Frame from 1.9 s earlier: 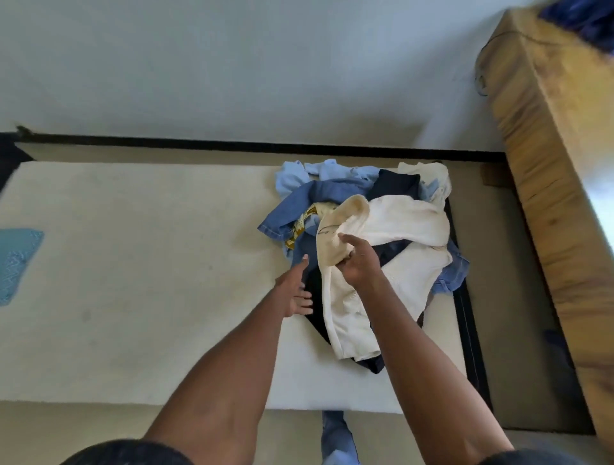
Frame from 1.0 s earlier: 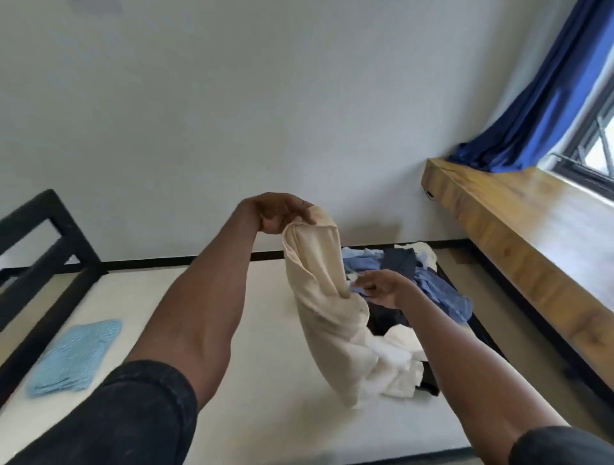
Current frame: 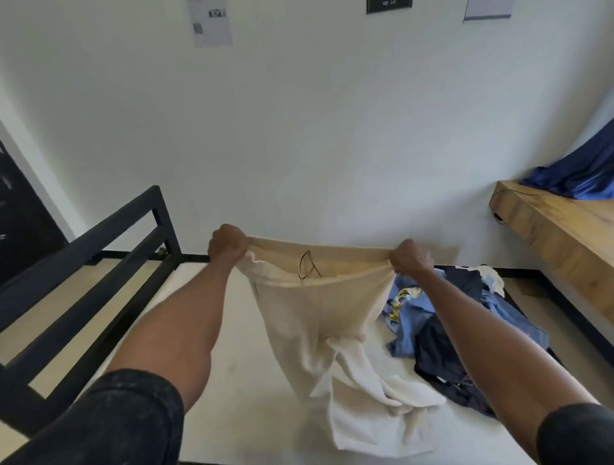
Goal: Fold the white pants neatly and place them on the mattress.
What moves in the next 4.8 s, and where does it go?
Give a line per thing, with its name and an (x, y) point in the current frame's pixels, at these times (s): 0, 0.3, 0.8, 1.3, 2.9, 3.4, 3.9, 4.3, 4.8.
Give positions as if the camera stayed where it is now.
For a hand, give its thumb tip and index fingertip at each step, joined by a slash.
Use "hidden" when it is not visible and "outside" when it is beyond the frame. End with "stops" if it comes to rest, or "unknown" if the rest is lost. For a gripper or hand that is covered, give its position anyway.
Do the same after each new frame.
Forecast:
white pants: (331, 340) (323, 279) (311, 274) (314, 257) (326, 206) (326, 160) (319, 162) (324, 193) (307, 250)
left hand: (242, 242)/(243, 243) (243, 185)/(245, 185) (244, 183)/(244, 180) (245, 164)/(255, 162) (246, 84)/(256, 76) unknown
right hand: (397, 257)/(395, 264) (380, 197)/(377, 198) (402, 206)/(404, 203) (396, 166)/(390, 166) (427, 83)/(411, 81) (338, 7)/(323, 12) (325, 11)/(322, 21) (345, 58)/(357, 49) (361, 179)/(362, 177)

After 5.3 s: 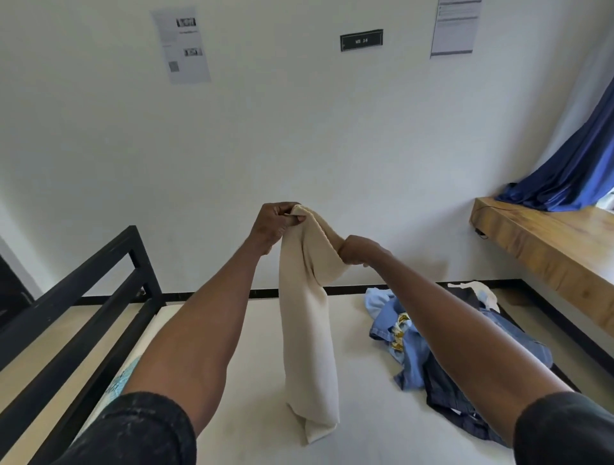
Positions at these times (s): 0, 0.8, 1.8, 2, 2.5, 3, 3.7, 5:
white pants: (309, 321) (311, 324) (326, 305) (322, 275) (315, 263) (329, 271) (338, 289) (302, 366)
left hand: (304, 221)/(305, 210) (274, 246)/(276, 243) (266, 196)/(269, 188) (271, 160)/(271, 153) (273, 138)/(269, 118) (310, 147)/(306, 137) (291, 148)/(291, 144) (215, 351)/(223, 341)
right hand: (349, 255)/(349, 256) (343, 227)/(341, 227) (348, 199)/(345, 202) (356, 146)/(355, 151) (351, 109)/(331, 134) (322, 160)/(319, 154) (361, 275)/(366, 273) (318, 319)/(326, 320)

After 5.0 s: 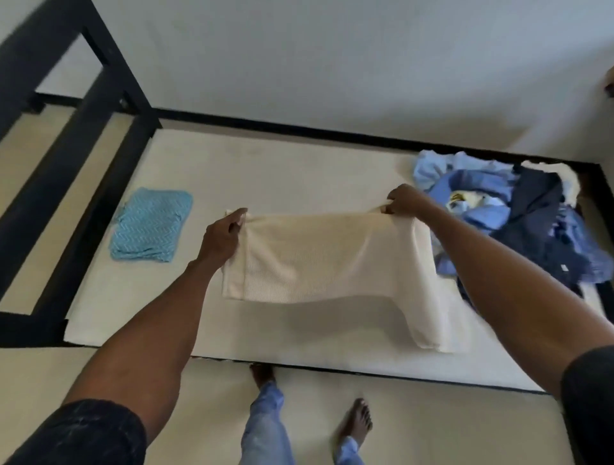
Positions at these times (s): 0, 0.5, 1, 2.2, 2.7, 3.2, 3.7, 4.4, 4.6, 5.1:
white pants: (350, 261) (304, 249) (303, 250) (333, 272) (350, 276) (350, 275) (352, 277) (365, 281) (365, 281) (359, 281)
left hand: (235, 223)/(244, 210) (213, 214)/(202, 203) (202, 238)/(194, 244) (383, 305)/(372, 286) (409, 311)/(393, 287) (409, 311)/(396, 286) (444, 299)/(436, 311) (445, 303)/(444, 309) (442, 301)/(441, 310) (431, 314)/(435, 313)
right hand: (382, 203)/(392, 204) (305, 211)/(308, 209) (264, 251)/(272, 240) (434, 317)/(444, 311) (437, 304)/(439, 301) (451, 311)/(448, 309) (438, 319)/(449, 320) (454, 337)/(449, 336) (459, 363)/(457, 364) (438, 312)/(442, 312)

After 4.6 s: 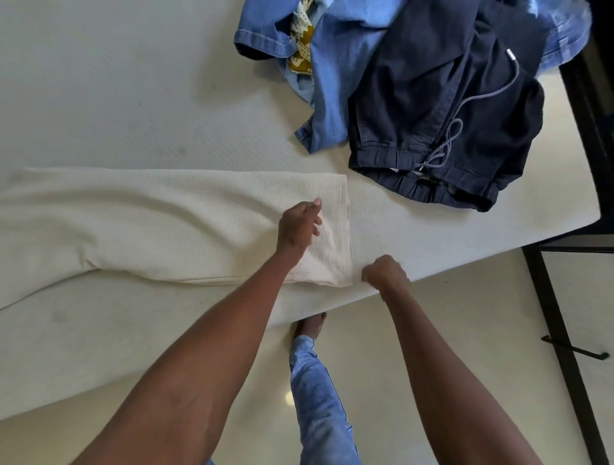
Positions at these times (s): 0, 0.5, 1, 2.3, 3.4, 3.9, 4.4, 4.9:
white pants: (168, 225) (168, 227) (183, 213) (66, 233) (52, 237) (57, 236) (56, 236) (64, 234)
left hand: (315, 201)/(322, 214) (313, 224)/(320, 219) (337, 209)/(338, 203) (170, 207)/(173, 207) (156, 255)/(158, 272) (155, 249)/(155, 262) (142, 234)/(137, 239) (143, 226)/(139, 225)
right hand: (370, 275)/(368, 277) (319, 219)/(326, 216) (347, 190)/(356, 192) (215, 234)/(239, 212) (176, 156)/(166, 154) (156, 179)/(140, 172) (166, 174)/(154, 166) (190, 164)/(179, 159)

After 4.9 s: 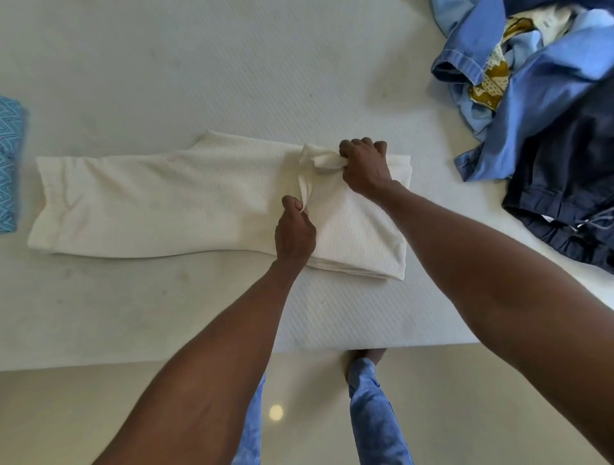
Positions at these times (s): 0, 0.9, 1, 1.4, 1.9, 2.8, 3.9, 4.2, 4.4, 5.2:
white pants: (225, 199) (232, 201) (236, 199) (246, 202) (246, 201) (180, 199) (167, 200) (166, 204) (165, 203) (28, 201)
left hand: (300, 211)/(297, 210) (347, 236)/(326, 214) (363, 224)/(343, 194) (349, 202)/(310, 186) (342, 204)/(313, 184) (303, 236)/(323, 203) (205, 239)/(203, 202) (263, 223)/(239, 208) (269, 249)/(242, 215) outside/(10, 226)
right hand: (356, 163)/(345, 155) (405, 197)/(415, 174) (401, 197)/(402, 167) (419, 163)/(413, 163) (395, 150)/(399, 145) (314, 121)/(309, 117) (271, 226)/(295, 220) (262, 159)/(291, 148) (264, 163)/(273, 157) outside

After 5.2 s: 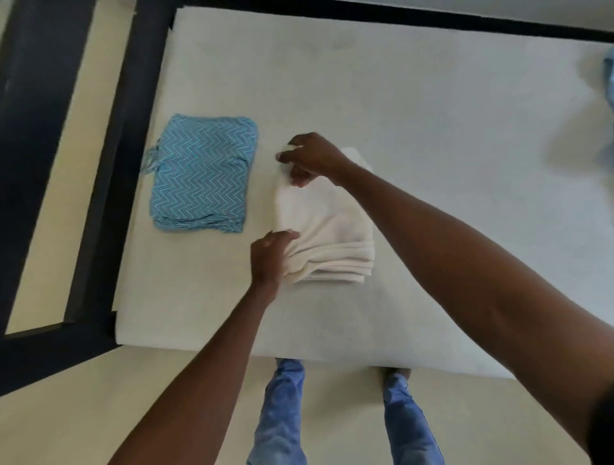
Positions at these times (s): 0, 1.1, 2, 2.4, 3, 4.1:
white pants: (324, 219) (308, 217) (308, 222) (312, 224) (260, 185) (215, 173)
left hand: (292, 237)/(300, 235) (293, 272)/(302, 268) (278, 235)/(260, 221) (290, 228)/(280, 229) (209, 190)/(217, 173) (171, 261)/(168, 219)
right hand: (279, 159)/(289, 159) (360, 286)/(365, 264) (376, 249)/(375, 258) (332, 226)/(343, 229) (269, 193)/(276, 180) (292, 264)/(291, 241)

